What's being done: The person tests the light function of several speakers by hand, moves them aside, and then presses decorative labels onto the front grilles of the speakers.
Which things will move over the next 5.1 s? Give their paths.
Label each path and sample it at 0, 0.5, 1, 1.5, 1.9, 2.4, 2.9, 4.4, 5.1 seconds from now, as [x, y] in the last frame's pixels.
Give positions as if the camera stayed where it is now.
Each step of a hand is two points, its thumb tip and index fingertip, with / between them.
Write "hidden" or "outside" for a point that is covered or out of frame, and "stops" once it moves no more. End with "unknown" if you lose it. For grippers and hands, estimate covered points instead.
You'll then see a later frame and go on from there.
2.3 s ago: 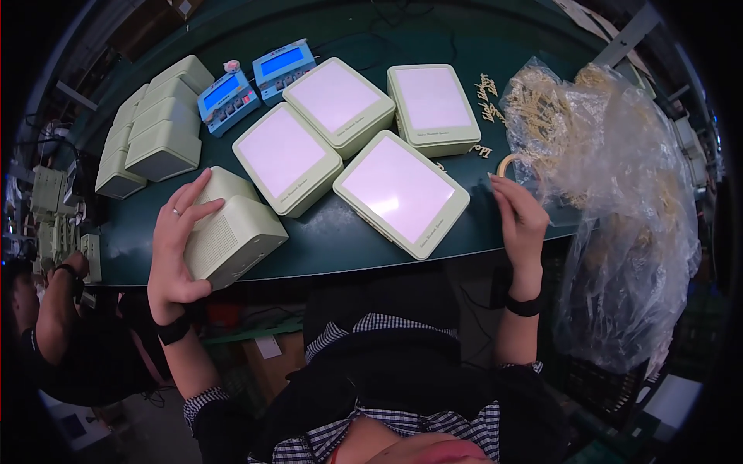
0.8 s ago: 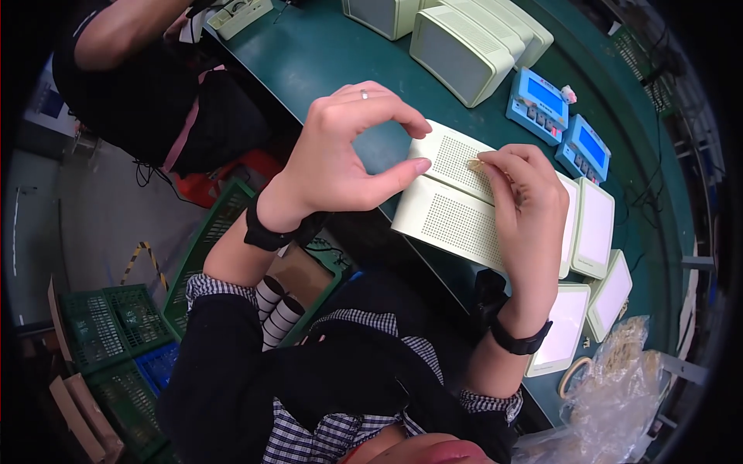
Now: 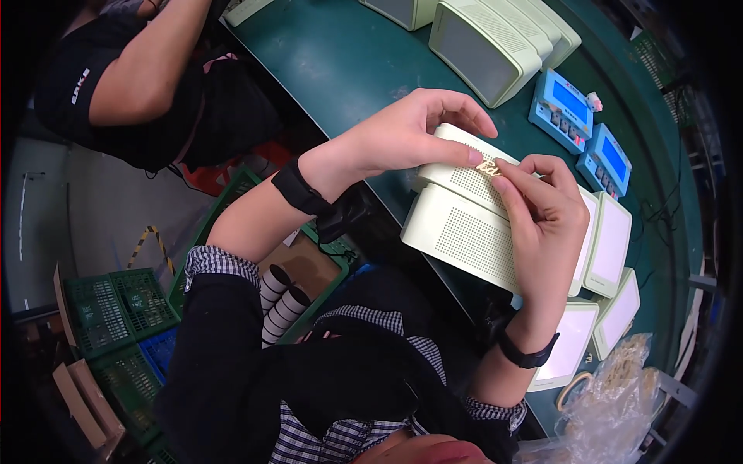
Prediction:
pale green speaker: [478, 169] [474, 169] [490, 183] [483, 178] [482, 175] [475, 171] [475, 159] [500, 178] [500, 178]
gold script label: [489, 168] [482, 174] [496, 189] [486, 178] [488, 171] [476, 159] [480, 149] [506, 187] [506, 187]
gold script label: [570, 341] [570, 341] [570, 341] [570, 341] [570, 341] [570, 341] [570, 341] [570, 341] [546, 378]
left hand: [478, 163]/[490, 140] [476, 165]/[489, 139] [487, 166]/[493, 143] [492, 179]/[487, 152] [495, 181]/[472, 157] [502, 181]/[468, 154] [502, 159]/[473, 148] [431, 285]/[490, 213] [446, 268]/[483, 234]
right hand: [499, 182]/[502, 161] [492, 189]/[496, 172] [539, 185]/[549, 154] [504, 177]/[507, 158] [534, 172]/[518, 147] [537, 168]/[522, 135] [535, 160]/[524, 126] [563, 359]/[588, 347] [561, 375]/[569, 376]

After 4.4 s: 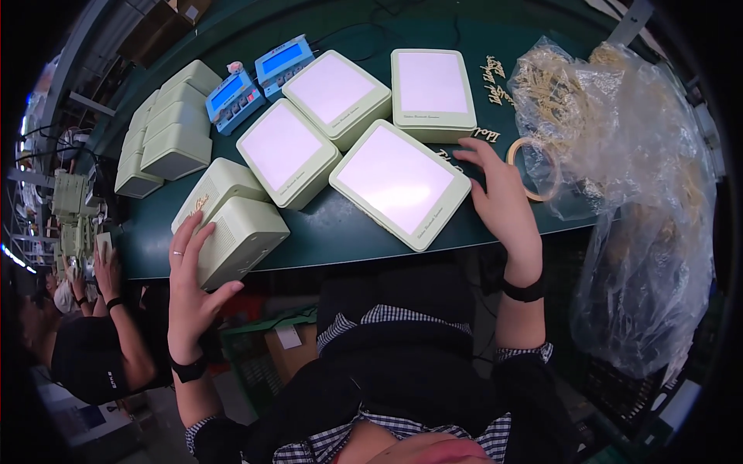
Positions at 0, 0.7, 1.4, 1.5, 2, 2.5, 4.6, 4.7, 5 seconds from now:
pale green speaker: [214, 193] [214, 193] [214, 193] [214, 193] [214, 193] [212, 205] [196, 211] stops
gold script label: [449, 160] [359, 236] [224, 259] [220, 252] [220, 249] [227, 244] [232, 236] stops
left hand: [248, 285]/[213, 225] [242, 269]/[216, 239] [226, 281]/[212, 273] [212, 275]/[201, 269] [194, 273]/[185, 264] [216, 250]/[181, 221] [220, 241]/[195, 227] [220, 242]/[195, 225] [205, 241]/[200, 232]
right hand: [474, 174]/[473, 136] [389, 209]/[371, 204] [242, 256]/[220, 255] [237, 248]/[216, 246] [235, 244]/[217, 242] [243, 238]/[222, 233] [236, 250]/[218, 183] stops

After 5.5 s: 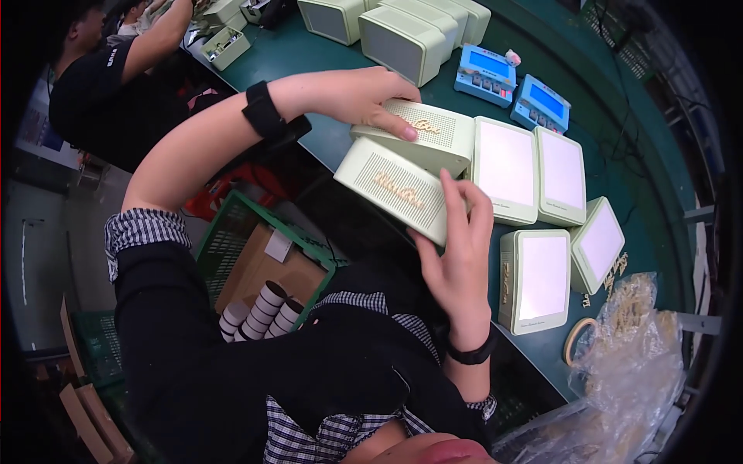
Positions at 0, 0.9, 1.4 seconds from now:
pale green speaker: [423, 132] [349, 95] [344, 100]
gold script label: [419, 124] [332, 118] [330, 126]
left hand: [415, 141]/[412, 115] [310, 116]/[359, 60] [319, 123]/[364, 69]
right hand: [425, 233]/[440, 177] [374, 211]/[404, 132] [373, 221]/[403, 139]

